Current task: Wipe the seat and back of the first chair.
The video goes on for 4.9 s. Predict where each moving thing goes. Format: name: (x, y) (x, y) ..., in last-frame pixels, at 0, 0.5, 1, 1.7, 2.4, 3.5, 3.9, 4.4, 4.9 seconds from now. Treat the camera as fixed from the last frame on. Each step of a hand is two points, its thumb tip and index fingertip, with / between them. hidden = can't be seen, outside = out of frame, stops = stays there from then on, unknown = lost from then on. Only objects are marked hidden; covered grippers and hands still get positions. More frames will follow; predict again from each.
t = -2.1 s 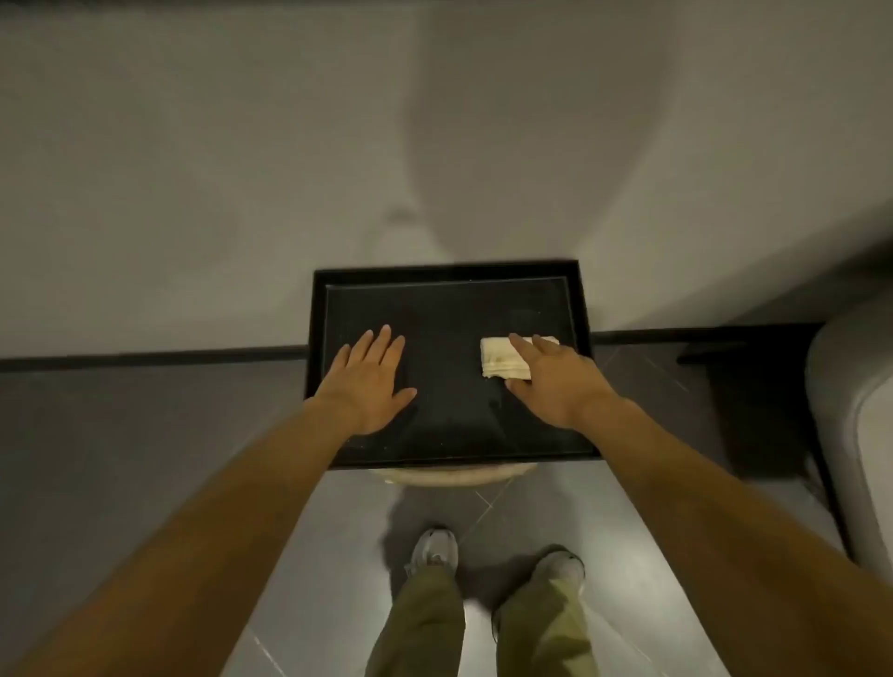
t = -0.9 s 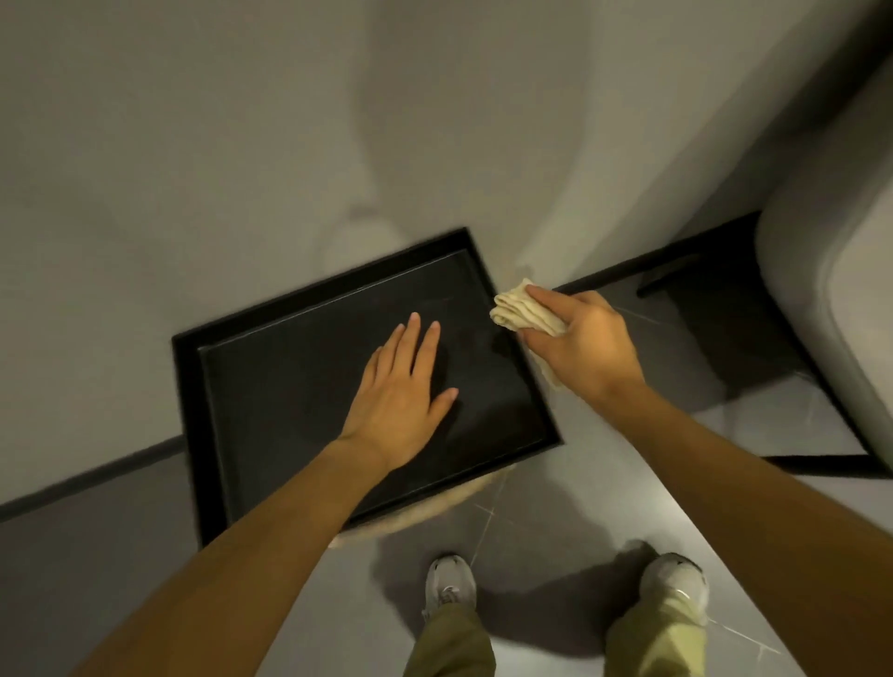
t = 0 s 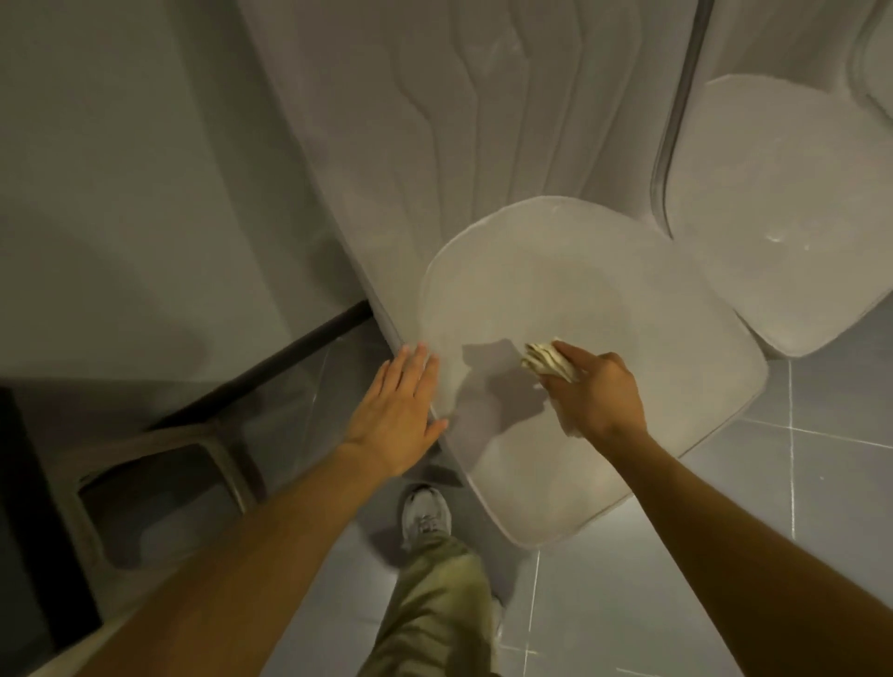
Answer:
folded cream rag: (551, 364) (599, 268) (601, 269) (563, 280) (590, 222) (535, 235) (540, 234) (444, 270) (465, 237)
left hand: (448, 405)/(429, 339) (506, 351)/(458, 296) (513, 338)/(441, 310) (507, 334)/(441, 303) (504, 328)/(436, 300) (500, 327)/(437, 297) (493, 336)/(437, 306) (484, 346)/(427, 320) (470, 363)/(403, 332)
right hand: (542, 366)/(554, 338) (594, 273)/(606, 248) (596, 271)/(600, 260) (563, 294)/(559, 280) (597, 227)/(599, 210) (528, 240)/(533, 225) (538, 231)/(541, 226) (446, 272)/(436, 256) (466, 235)/(462, 226)

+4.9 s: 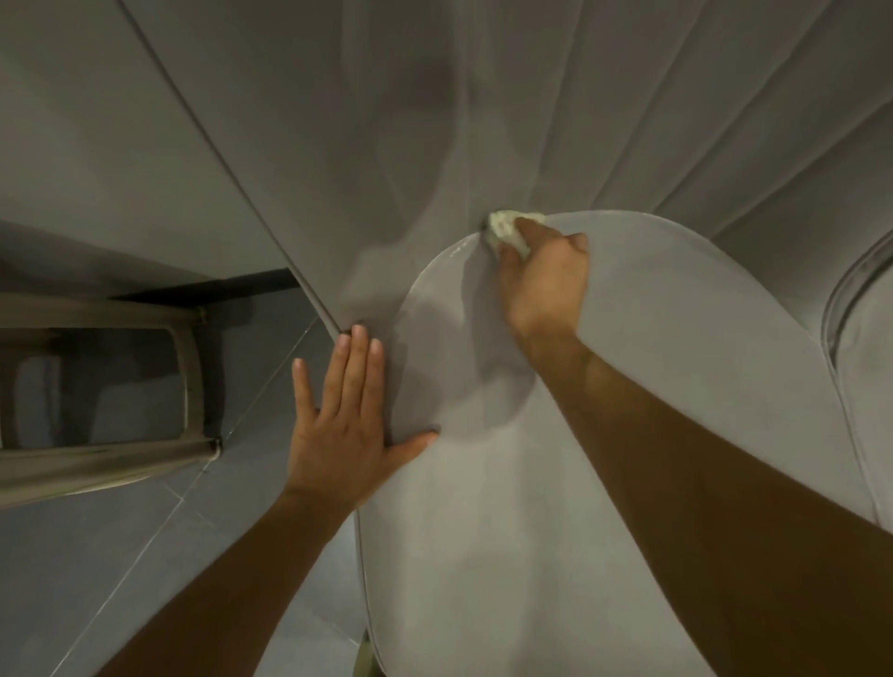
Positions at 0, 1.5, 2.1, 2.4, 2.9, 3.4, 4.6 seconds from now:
folded cream rag: (512, 230) (643, 334) (539, 373) (762, 384) (616, 403) (526, 455) (477, 525)
left hand: (432, 415)/(362, 332) (452, 540)/(376, 417) (458, 532)/(381, 409) (459, 539)/(379, 410) (538, 566)/(452, 419) (532, 561)/(451, 425) outside/(359, 545)
right hand: (513, 229)/(516, 212) (632, 324)/(652, 292) (544, 390)/(546, 363) (770, 376)/(764, 367) (619, 425)/(620, 396) (532, 480)/(526, 441) (478, 556)/(480, 508)

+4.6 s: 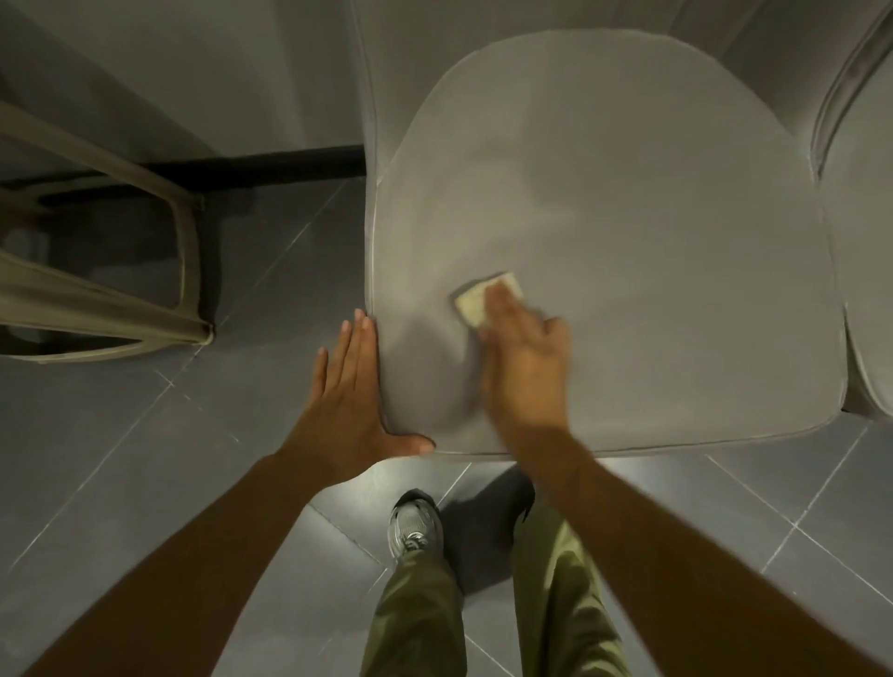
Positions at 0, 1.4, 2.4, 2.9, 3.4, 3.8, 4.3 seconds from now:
folded cream rag: (486, 302) (463, 319) (541, 392) (633, 370) (778, 249) (590, 197) (456, 172)
left hand: (444, 448)/(371, 316) (400, 494)/(347, 373) (487, 463)/(427, 319) (560, 462)/(485, 304) (537, 376)/(465, 232) (488, 297)/(411, 173) (447, 171)/(355, 69)
right hand: (486, 319)/(487, 296) (459, 350)/(461, 320) (550, 417)/(546, 378) (650, 398)/(638, 368) (762, 277)/(779, 249) (596, 209)/(582, 198) (479, 190)/(461, 161)

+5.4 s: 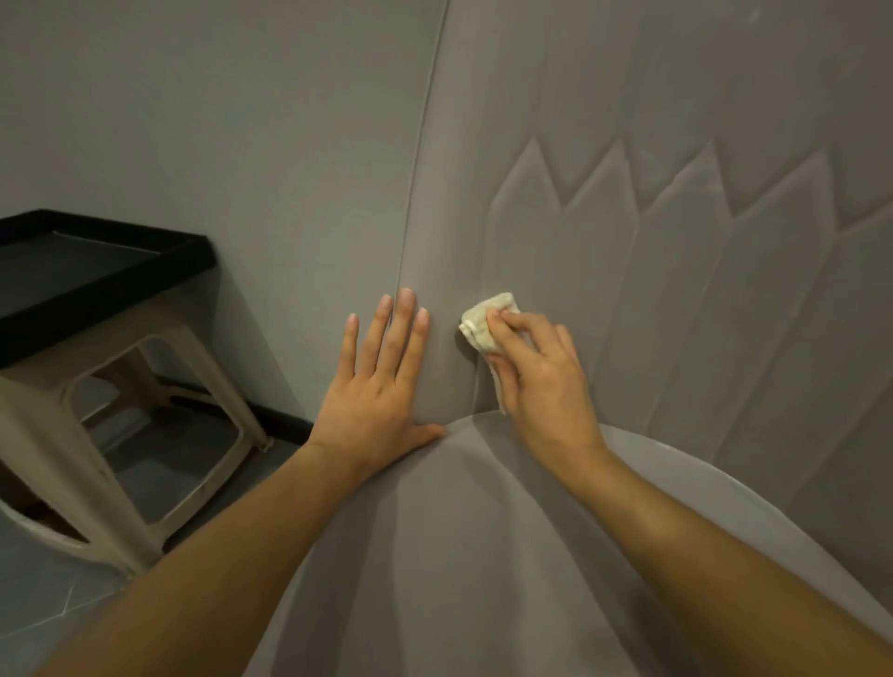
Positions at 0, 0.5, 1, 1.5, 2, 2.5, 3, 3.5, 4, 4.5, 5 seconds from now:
folded cream rag: (487, 328) (481, 352) (502, 175) outside outside outside outside outside outside outside outside
left hand: (448, 428)/(417, 301) (448, 420)/(418, 294) (478, 352)/(427, 199) (510, 265)/(428, 96) (535, 214)/(455, 20) (548, 192)/outside (557, 181)/outside (557, 180)/outside (557, 183)/outside (554, 180)/outside (553, 180)/outside
right hand: (498, 345)/(492, 312) (474, 371)/(482, 324) (500, 207)/(504, 161) (543, 40)/outside outside outside outside (550, 42)/outside outside outside outside

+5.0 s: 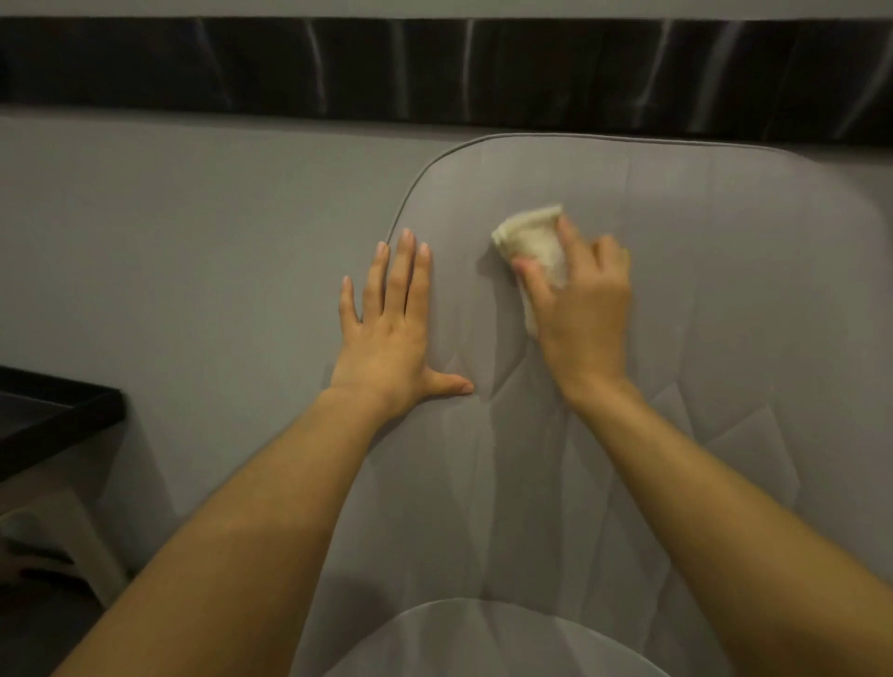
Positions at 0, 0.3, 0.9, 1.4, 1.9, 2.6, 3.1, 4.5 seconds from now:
folded cream rag: (534, 244) (527, 256) (537, 167) (528, 316) (477, 438) (471, 474) (462, 543) (563, 427)
left hand: (475, 383)/(411, 239) (476, 384)/(414, 239) (477, 384)/(413, 242) (449, 457)/(404, 321) (444, 460)/(401, 333) (441, 461)/(396, 333) (438, 452)/(395, 328) (492, 461)/(483, 330)
right hand: (518, 250)/(560, 216) (519, 274)/(550, 245) (533, 165)/(554, 151) (518, 324)/(550, 294) (476, 455)/(496, 427) (469, 481)/(491, 455) (463, 544)/(482, 523) (555, 440)/(575, 414)

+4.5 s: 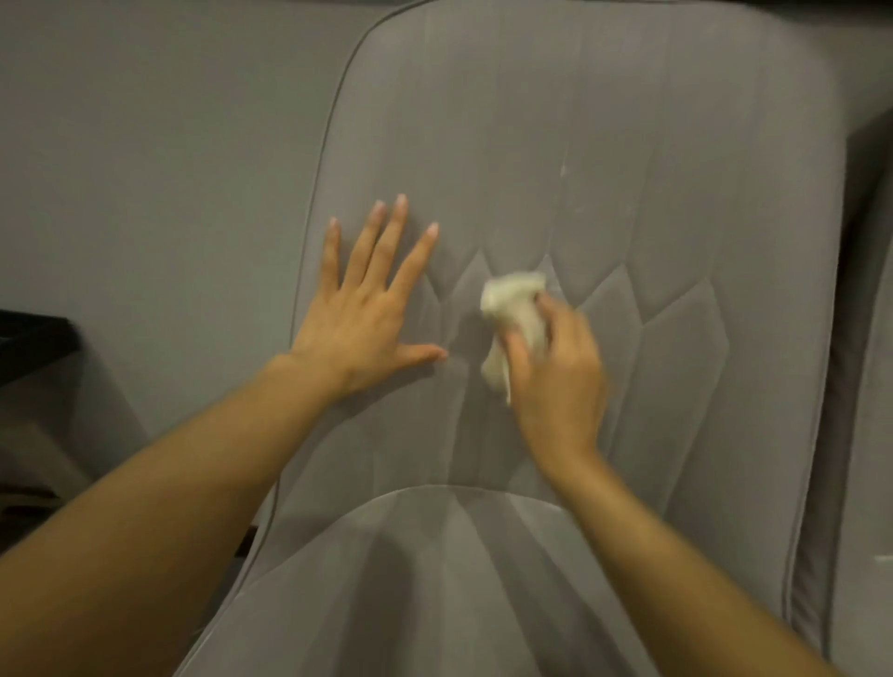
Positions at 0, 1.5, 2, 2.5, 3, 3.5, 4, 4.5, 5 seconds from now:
folded cream rag: (513, 313) (560, 70) (587, 14) (525, 273) (564, 314) (609, 196) (656, 40) (617, 182) (540, 351)
left hand: (447, 352)/(431, 215) (501, 261)/(437, 103) (505, 260)/(437, 102) (494, 294)/(436, 134) (496, 297)/(440, 134) (534, 293)/(505, 125) (537, 290)/(500, 126) (463, 379)/(448, 237) (458, 392)/(440, 251)
right hand: (505, 324)/(527, 301) (567, 70)/(582, 49) outside (530, 283)/(546, 259) (567, 330)/(582, 306) (614, 213)/(637, 191) (671, 9)/(687, 9) (618, 182)/(648, 149) (546, 365)/(567, 332)

